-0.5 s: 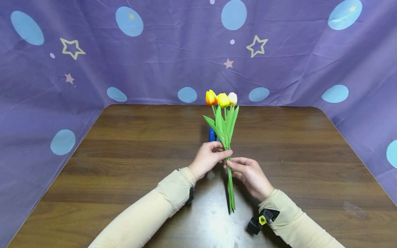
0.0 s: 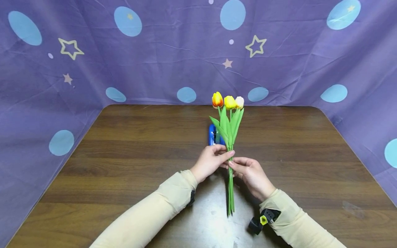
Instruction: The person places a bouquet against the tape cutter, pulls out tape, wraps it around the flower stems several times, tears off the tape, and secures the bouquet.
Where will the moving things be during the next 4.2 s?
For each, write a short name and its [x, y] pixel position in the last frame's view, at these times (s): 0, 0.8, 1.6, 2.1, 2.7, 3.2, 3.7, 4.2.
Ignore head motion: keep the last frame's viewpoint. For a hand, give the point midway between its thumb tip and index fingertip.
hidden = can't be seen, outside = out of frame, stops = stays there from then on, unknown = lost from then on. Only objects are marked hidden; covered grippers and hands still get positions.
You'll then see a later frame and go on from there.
bouquet of artificial tulips: [230, 143] [241, 139] [246, 139] [252, 142] [250, 146] [248, 150] [246, 151] [246, 154]
left hand: [229, 153] [234, 177] [240, 179] [247, 183] [249, 178] [248, 181] [246, 183] [246, 186]
right hand: [222, 163] [232, 157] [239, 147] [244, 145] [245, 145] [242, 150] [240, 153] [241, 155]

